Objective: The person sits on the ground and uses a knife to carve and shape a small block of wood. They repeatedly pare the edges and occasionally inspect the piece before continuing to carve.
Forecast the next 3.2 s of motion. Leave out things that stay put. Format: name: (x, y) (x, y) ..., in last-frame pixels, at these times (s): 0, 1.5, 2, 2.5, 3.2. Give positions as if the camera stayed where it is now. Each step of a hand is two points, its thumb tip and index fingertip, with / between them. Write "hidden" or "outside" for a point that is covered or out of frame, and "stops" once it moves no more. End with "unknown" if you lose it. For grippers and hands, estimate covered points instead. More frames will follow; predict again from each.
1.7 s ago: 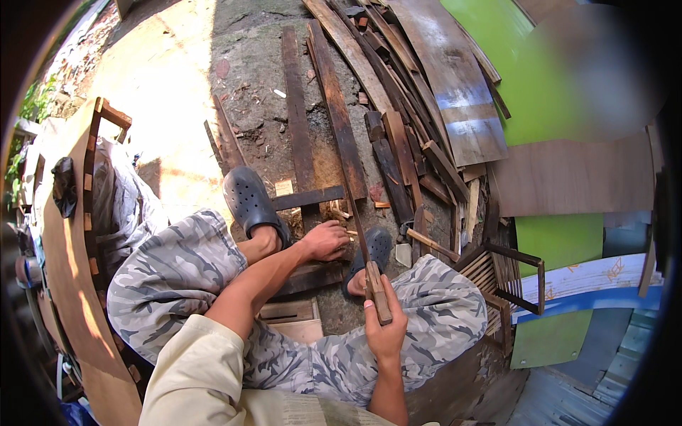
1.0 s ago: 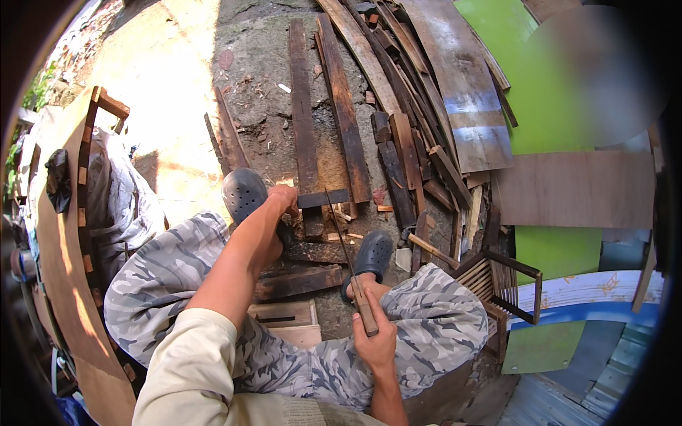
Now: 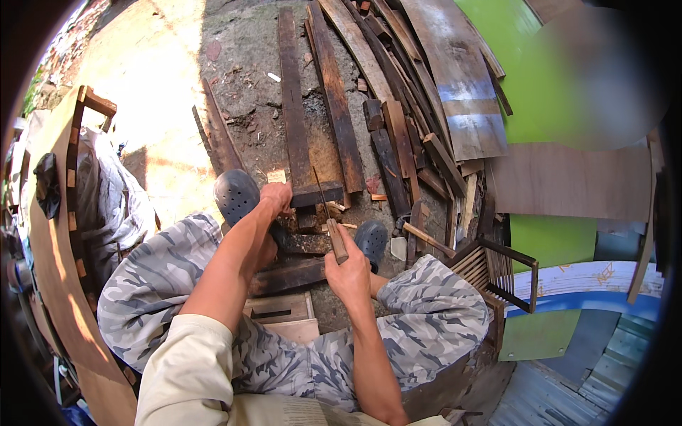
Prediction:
hand saw with wooden handle: (328, 216) (332, 244) (333, 246) (343, 273) (333, 216)
right hand: (334, 257)/(344, 230) (334, 290)/(345, 256) (334, 286)/(345, 247) (348, 316)/(355, 275) (328, 257)/(340, 226)

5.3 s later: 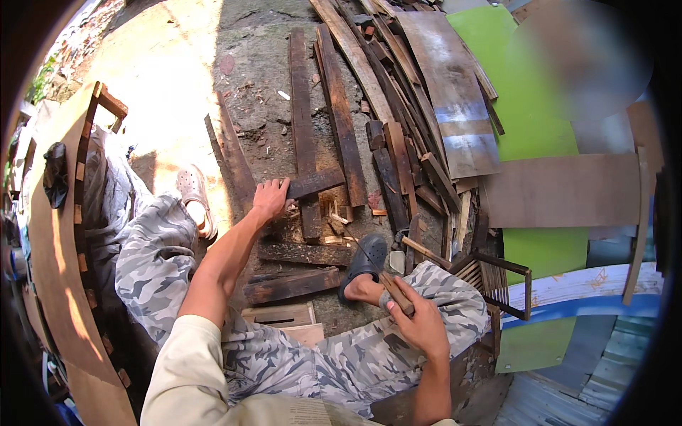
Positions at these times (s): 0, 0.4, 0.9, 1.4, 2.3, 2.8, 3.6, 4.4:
hand saw with wooden handle: (378, 273) (400, 235) (403, 242) (404, 241) (401, 231) (397, 226) (358, 222) (354, 213)
short dark wood block with pale notched end: (297, 187) (289, 187) (298, 196) (300, 186) (308, 207) (301, 209) (303, 203) (297, 189)
left hand: (293, 203)/(286, 178) (278, 195)/(278, 201) (292, 205)/(290, 198) (291, 203)/(290, 190) (297, 203)/(322, 211) (282, 200)/(316, 210) (278, 194)/(323, 205) (312, 213)/(298, 189)
right hand: (391, 307)/(399, 279) (410, 257)/(417, 235) (408, 252)/(416, 234) (408, 250)/(416, 234) (415, 240)/(424, 225) (410, 240)/(418, 228) (378, 222)/(376, 228) (359, 206)/(359, 203)

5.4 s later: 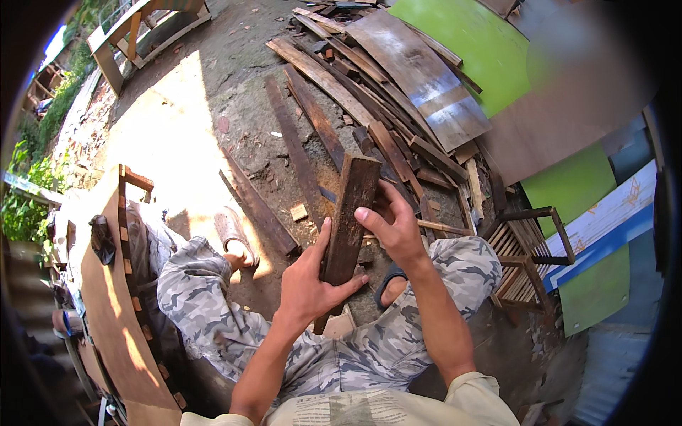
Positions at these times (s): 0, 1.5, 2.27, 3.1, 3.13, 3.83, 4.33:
hand saw with wooden handle: (329, 196) (329, 196) (329, 196) (347, 209) (345, 206) (299, 218) (317, 227)
short dark wood block with pale notched end: (346, 234) (324, 265) (325, 224) (311, 238) (312, 238) (317, 229) (315, 229)
left hand: (364, 280)/(325, 218) (299, 265)/(335, 267) (316, 247)/(306, 220) (311, 249)/(309, 227) (311, 249)/(309, 228) (317, 238)/(314, 221) (319, 242)/(309, 223)
right hand: (359, 213)/(362, 182) (353, 215)/(354, 184) (376, 198)/(384, 198) (388, 240)/(397, 239) (387, 239)/(395, 238) (361, 285)/(370, 262) (357, 294)/(362, 271)

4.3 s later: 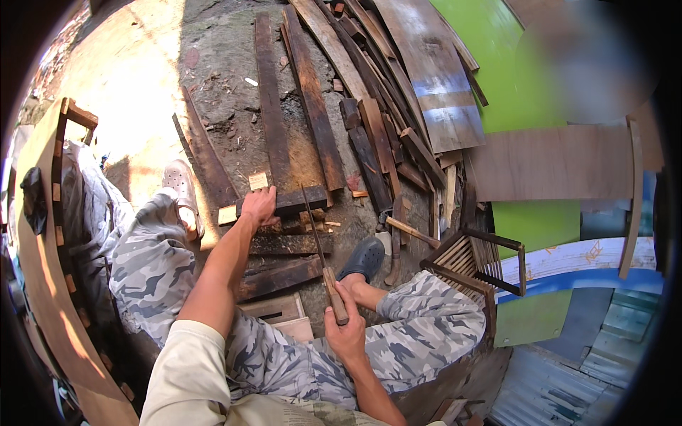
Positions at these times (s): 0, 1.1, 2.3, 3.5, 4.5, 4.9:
hand saw with wooden handle: (323, 261) (311, 226) (305, 202) (324, 247) (321, 208) (314, 209)
right hand: (330, 307)/(339, 283) (331, 268)/(335, 242) (311, 260)/(320, 232) (327, 295)/(333, 258) (318, 266)/(324, 234) (318, 268)/(325, 237)

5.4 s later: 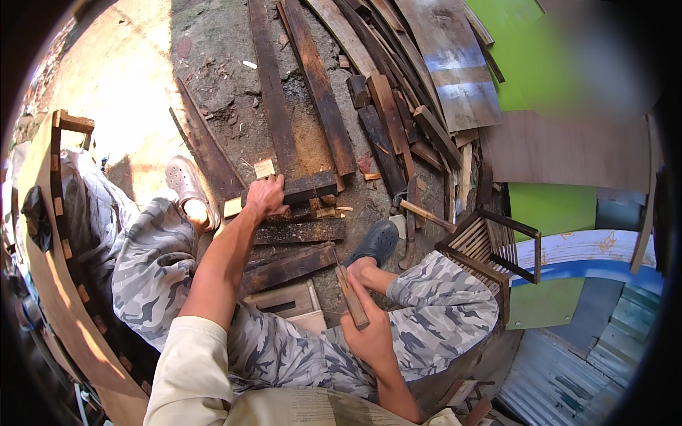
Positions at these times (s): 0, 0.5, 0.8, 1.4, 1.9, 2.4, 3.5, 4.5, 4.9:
hand saw with wooden handle: (338, 261) (336, 239) (340, 262) (326, 223) (344, 264) (331, 223) (339, 250) (324, 223) (329, 242)
right hand: (343, 302)/(348, 264) (343, 287)/(348, 249) (345, 302)/(351, 265) (337, 271)/(340, 236) (353, 307)/(356, 269) (341, 274)/(346, 237) (348, 300)/(353, 263) (327, 267)/(335, 234) (333, 282)/(342, 247)

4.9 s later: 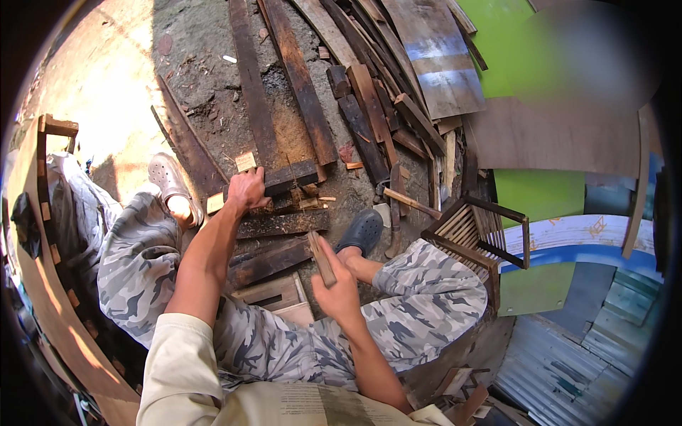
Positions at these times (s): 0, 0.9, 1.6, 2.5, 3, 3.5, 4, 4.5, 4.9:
hand saw with wooden handle: (311, 231) (310, 254) (362, 269) (348, 261) (332, 254) (331, 257) (323, 246) (312, 219) (308, 207)
left hand: (269, 199)/(257, 175) (271, 195)/(256, 174) (276, 178)/(268, 144) (292, 196)/(283, 187) (271, 190)/(249, 175) (266, 189)/(252, 172) (261, 196)/(254, 172) (260, 193)/(255, 172) (270, 191)/(256, 169)
right hand: (317, 272)/(324, 236) (312, 314)/(315, 268) (366, 315)/(378, 284) (356, 308)/(368, 278) (343, 300)/(353, 270) (340, 304)/(350, 273) (332, 289)/(341, 256) (321, 256)/(329, 225) (313, 242)/(322, 212)

